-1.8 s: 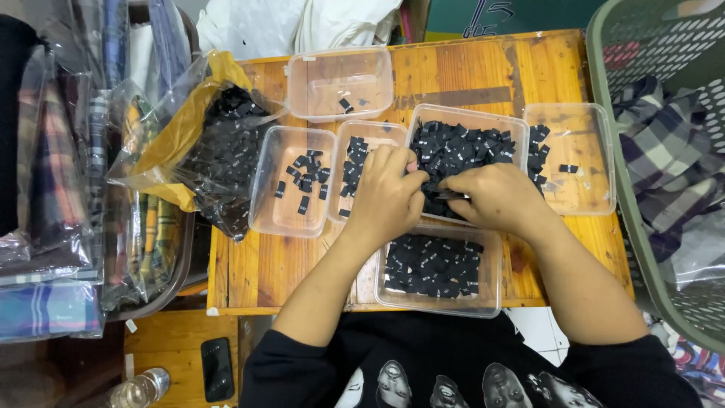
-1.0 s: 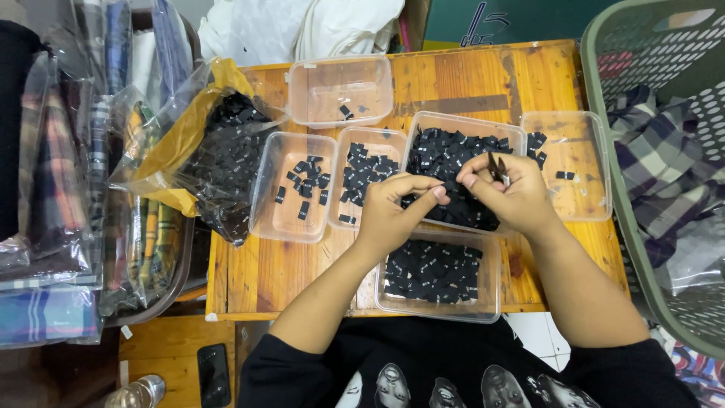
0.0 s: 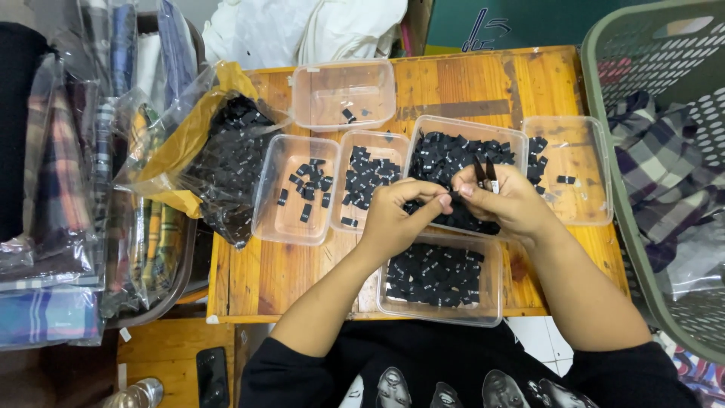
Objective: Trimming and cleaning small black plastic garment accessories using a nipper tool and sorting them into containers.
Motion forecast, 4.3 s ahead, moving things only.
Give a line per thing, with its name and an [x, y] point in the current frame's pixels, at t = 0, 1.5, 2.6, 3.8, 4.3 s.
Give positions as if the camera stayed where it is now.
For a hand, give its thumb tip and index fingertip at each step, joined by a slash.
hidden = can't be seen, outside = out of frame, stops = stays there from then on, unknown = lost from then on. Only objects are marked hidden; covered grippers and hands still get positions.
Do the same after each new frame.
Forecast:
black thread nipper: [487, 179] [491, 182] [455, 196] stops
left hand: [449, 199]/[452, 197] [452, 200]/[451, 182] [439, 189]/[439, 182] stops
right hand: [459, 186]/[456, 191] [451, 194]/[452, 187] [456, 179]/[461, 214] stops

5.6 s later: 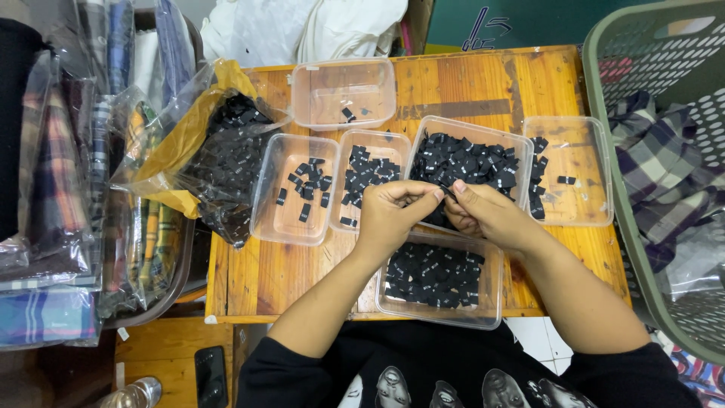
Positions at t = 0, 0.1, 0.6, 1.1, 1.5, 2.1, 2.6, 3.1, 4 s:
black thread nipper: [454, 196] [454, 196] [453, 195] [453, 196] [454, 197] [467, 183] [480, 187] [485, 180] [483, 178]
right hand: [454, 177]/[464, 215] [453, 176]/[465, 215] [454, 177]/[463, 216] [452, 177]/[464, 216] [452, 177]/[463, 218] [472, 169]/[458, 203] [445, 198]/[445, 192] [457, 188]/[454, 185] [458, 181]/[453, 183]

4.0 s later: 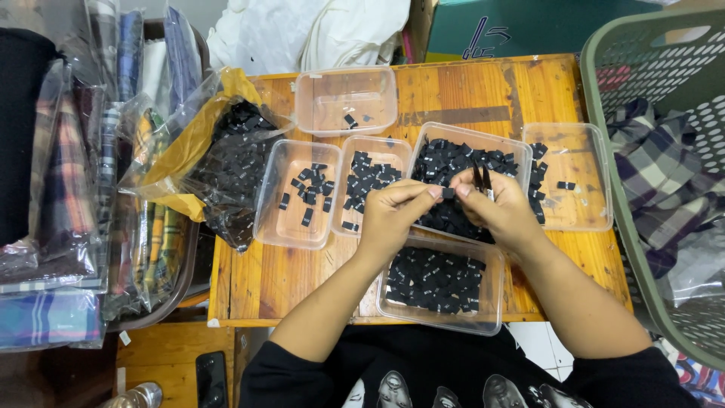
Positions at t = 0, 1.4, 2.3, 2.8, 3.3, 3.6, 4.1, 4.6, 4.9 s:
black thread nipper: [483, 182] [483, 183] [460, 197] [462, 194] [463, 193] [462, 193] [464, 188] [488, 183] [488, 180]
right hand: [458, 186]/[453, 187] [457, 187]/[452, 187] [464, 178]/[450, 215] [465, 175]/[458, 214] [467, 175]/[462, 213] [466, 175]/[462, 212] [474, 169]/[455, 203] [453, 190]/[453, 185] [458, 187]/[455, 182]

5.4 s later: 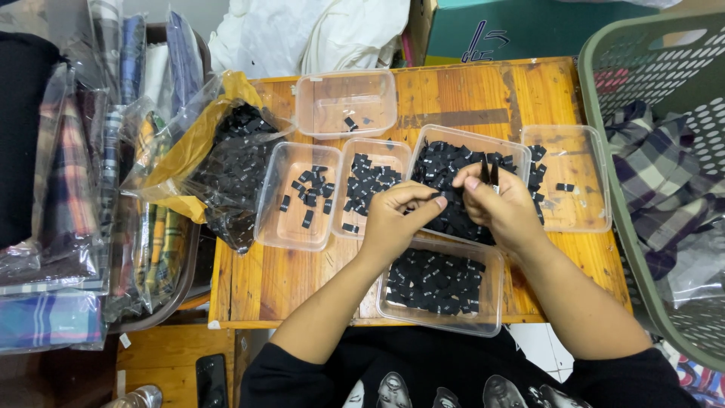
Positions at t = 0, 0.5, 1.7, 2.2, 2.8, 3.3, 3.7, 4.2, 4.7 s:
black thread nipper: [491, 177] [475, 195] [452, 200] stops
left hand: [445, 203]/[443, 197] [442, 199]/[441, 197] [437, 199]/[433, 200] stops
right hand: [467, 181]/[458, 181] [446, 203]/[447, 197] [455, 180]/[454, 220] [458, 178]/[461, 220] stops

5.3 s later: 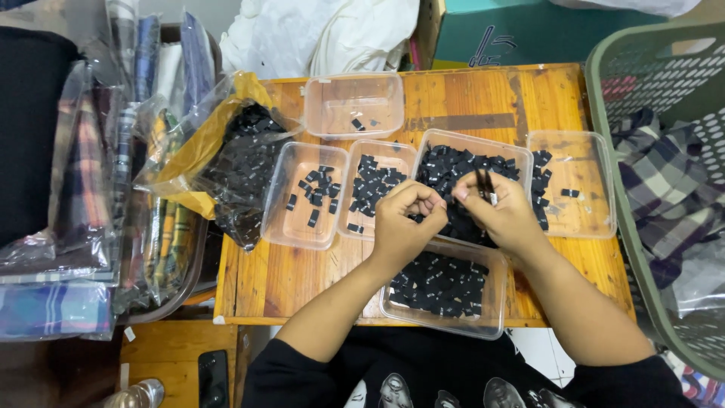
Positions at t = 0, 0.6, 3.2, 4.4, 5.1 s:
black thread nipper: [486, 188] [515, 188] [441, 191] [527, 128] [541, 114]
small black size label: [449, 201] [378, 149] hidden hidden hidden
left hand: [441, 202]/[441, 206] [373, 158]/[376, 156] unknown
right hand: [454, 191]/[453, 188] [472, 183]/[473, 182] [432, 199]/[434, 197] [477, 138]/[475, 129] [488, 116]/[485, 109]

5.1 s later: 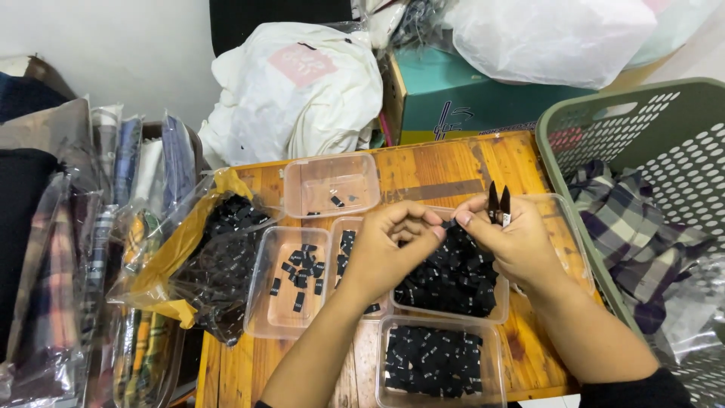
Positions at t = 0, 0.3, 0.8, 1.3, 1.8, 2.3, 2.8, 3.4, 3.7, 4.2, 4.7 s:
black thread nipper: [500, 207] [498, 210] [455, 231] [449, 229] stops
small black size label: [450, 223] [451, 222] [436, 212] [438, 217] stops
left hand: [447, 236]/[440, 218] [449, 224]/[447, 217] [432, 214]/[428, 206] [438, 220]/[437, 213] stops
right hand: [453, 211]/[450, 204] [454, 212]/[451, 206] [458, 211]/[444, 248] [456, 212]/[450, 252] [457, 210]/[454, 252] stops

